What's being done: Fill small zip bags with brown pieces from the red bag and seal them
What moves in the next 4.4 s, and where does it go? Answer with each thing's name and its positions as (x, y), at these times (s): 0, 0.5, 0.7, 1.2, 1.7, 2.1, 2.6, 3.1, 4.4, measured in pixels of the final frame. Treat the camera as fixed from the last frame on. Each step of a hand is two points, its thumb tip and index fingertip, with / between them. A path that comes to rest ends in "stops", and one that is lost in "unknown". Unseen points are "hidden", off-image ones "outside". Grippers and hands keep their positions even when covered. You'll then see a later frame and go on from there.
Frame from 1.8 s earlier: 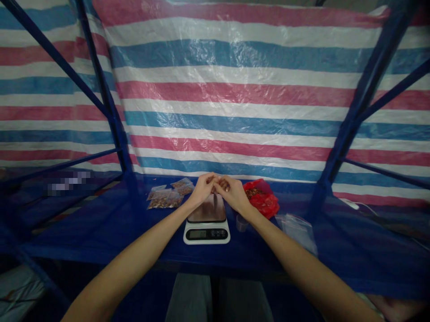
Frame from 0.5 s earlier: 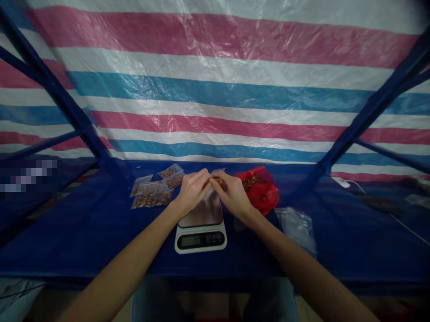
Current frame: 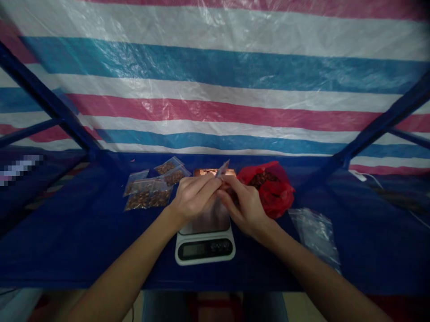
small zip bag of brown pieces: (222, 174) (220, 185) (223, 182) (227, 176) (228, 176) (218, 178) (216, 175) (224, 176) (282, 164)
left hand: (221, 192)/(221, 187) (219, 190)/(218, 197) (222, 191)/(222, 193) (220, 193)/(226, 192) (220, 185)/(223, 186) (217, 181)/(215, 187) (219, 182)/(219, 186) (213, 179)/(213, 185) (192, 168)/(200, 165)
right hand: (216, 194)/(214, 185) (218, 197)/(217, 200) (221, 197)/(225, 204) (223, 194)/(225, 201) (222, 182)/(224, 192) (222, 181)/(223, 190) (223, 182)/(223, 182) (231, 176)/(232, 178) (288, 161)/(287, 164)

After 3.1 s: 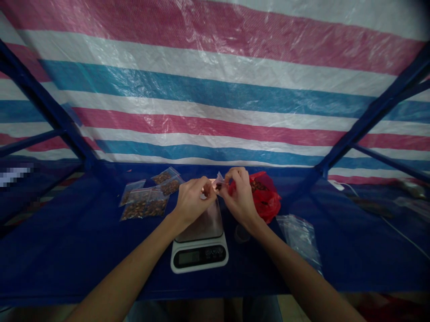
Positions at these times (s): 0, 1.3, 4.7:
small zip bag of brown pieces: (218, 182) (269, 171) (257, 184)
left hand: (208, 186)/(208, 191) (188, 176)/(196, 173) unknown
right hand: (224, 183)/(225, 184) (273, 169)/(273, 172) (261, 182)/(259, 179)

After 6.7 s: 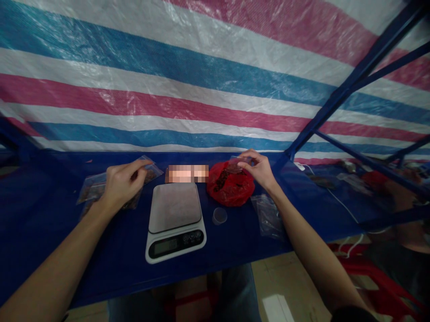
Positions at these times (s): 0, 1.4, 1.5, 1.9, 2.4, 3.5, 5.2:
small zip bag of brown pieces: (236, 165) (276, 168) (277, 195) (268, 209) hidden hidden hidden
right hand: (236, 163)/(239, 162) (281, 171)/(284, 174) (282, 197)/(279, 198) (276, 223)/(263, 209) (239, 179)/(234, 175) (241, 177)/(234, 173) (271, 210)/(256, 212)

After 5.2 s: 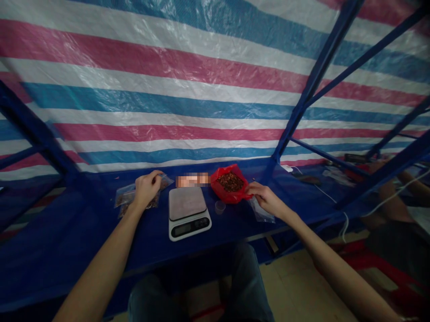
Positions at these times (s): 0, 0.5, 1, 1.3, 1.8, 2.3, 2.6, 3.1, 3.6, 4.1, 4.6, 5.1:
small zip bag of brown pieces: hidden (157, 185) (159, 179) (191, 158) (191, 142) (197, 153) (195, 160) (195, 160) (197, 162) (195, 161) (189, 158) (200, 138)
left hand: (158, 176)/(163, 174) (151, 192)/(148, 181) (167, 182)/(167, 181) (192, 162)/(196, 158) (188, 145)/(193, 143) (196, 157)/(195, 156) (196, 146)/(196, 158) (191, 159)/(194, 162) (197, 153)/(197, 163) (192, 158)/(193, 163) (188, 154)/(186, 160) (181, 134)/(176, 149)
right hand: (256, 197)/(245, 199) (295, 245)/(286, 236) (295, 235)/(287, 238) (221, 173)/(217, 167) (191, 144)/(194, 148) (192, 147)/(197, 151) (190, 152)/(192, 157) (188, 155)/(193, 159) (189, 158)/(191, 160) (191, 157)/(194, 158) (192, 149)/(196, 149) (200, 133)/(202, 142)

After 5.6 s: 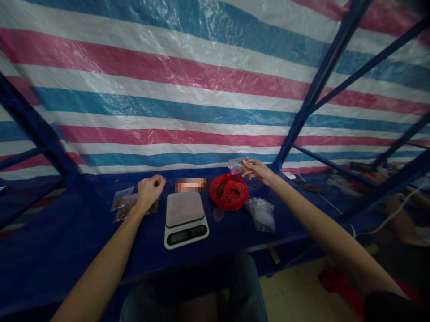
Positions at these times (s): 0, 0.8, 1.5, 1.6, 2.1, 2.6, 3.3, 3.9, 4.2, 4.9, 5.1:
small zip bag of brown pieces: (237, 166) (234, 175) (261, 210) (261, 209) hidden hidden hidden hidden hidden hidden hidden
small zip bag of brown pieces: (129, 206) (129, 206) (129, 206) (129, 206) (141, 202) (203, 208) (190, 160) (187, 162) (190, 163) stops
left hand: (162, 179)/(159, 187) (160, 179)/(158, 188) (156, 174)/(156, 183) (154, 171)/(158, 180) (152, 208)/(154, 206) (195, 194)/(193, 216) (196, 144)/(194, 159) (190, 161)/(191, 165) (198, 154)/(196, 163) (200, 157)/(197, 166) (198, 159)/(198, 164)
right hand: (238, 162)/(242, 165) (231, 176)/(237, 176) (262, 233)/(255, 215) (262, 231)/(255, 215) (274, 207)/(275, 191) (219, 207)/(216, 210) (181, 151)/(187, 154) (182, 152)/(187, 159) (185, 155)/(192, 158) (190, 158)/(193, 159) (191, 155)/(193, 158)

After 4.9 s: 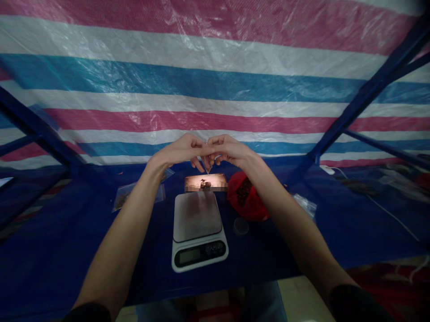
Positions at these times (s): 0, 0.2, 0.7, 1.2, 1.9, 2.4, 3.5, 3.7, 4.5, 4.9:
small zip bag of brown pieces: (207, 162) (207, 159) (202, 159) (194, 145) (246, 152) (278, 174) (283, 154) (313, 199) hidden hidden
left hand: (218, 151)/(213, 162) (214, 154)/(214, 160) (203, 160)/(199, 165) (188, 138)/(193, 146) (206, 133)/(195, 154) (173, 171)/(172, 181) (160, 169)/(162, 177) (158, 168)/(161, 176) (141, 213)/(139, 196) (134, 213)/(136, 212)
right hand: (203, 152)/(207, 153) (205, 149)/(207, 152) (207, 153)/(214, 156) (208, 129)/(201, 146) (247, 146)/(248, 151) (272, 176)/(273, 169) (291, 151)/(282, 151) (324, 206)/(305, 190) (320, 204)/(309, 194) (278, 179)/(282, 180)

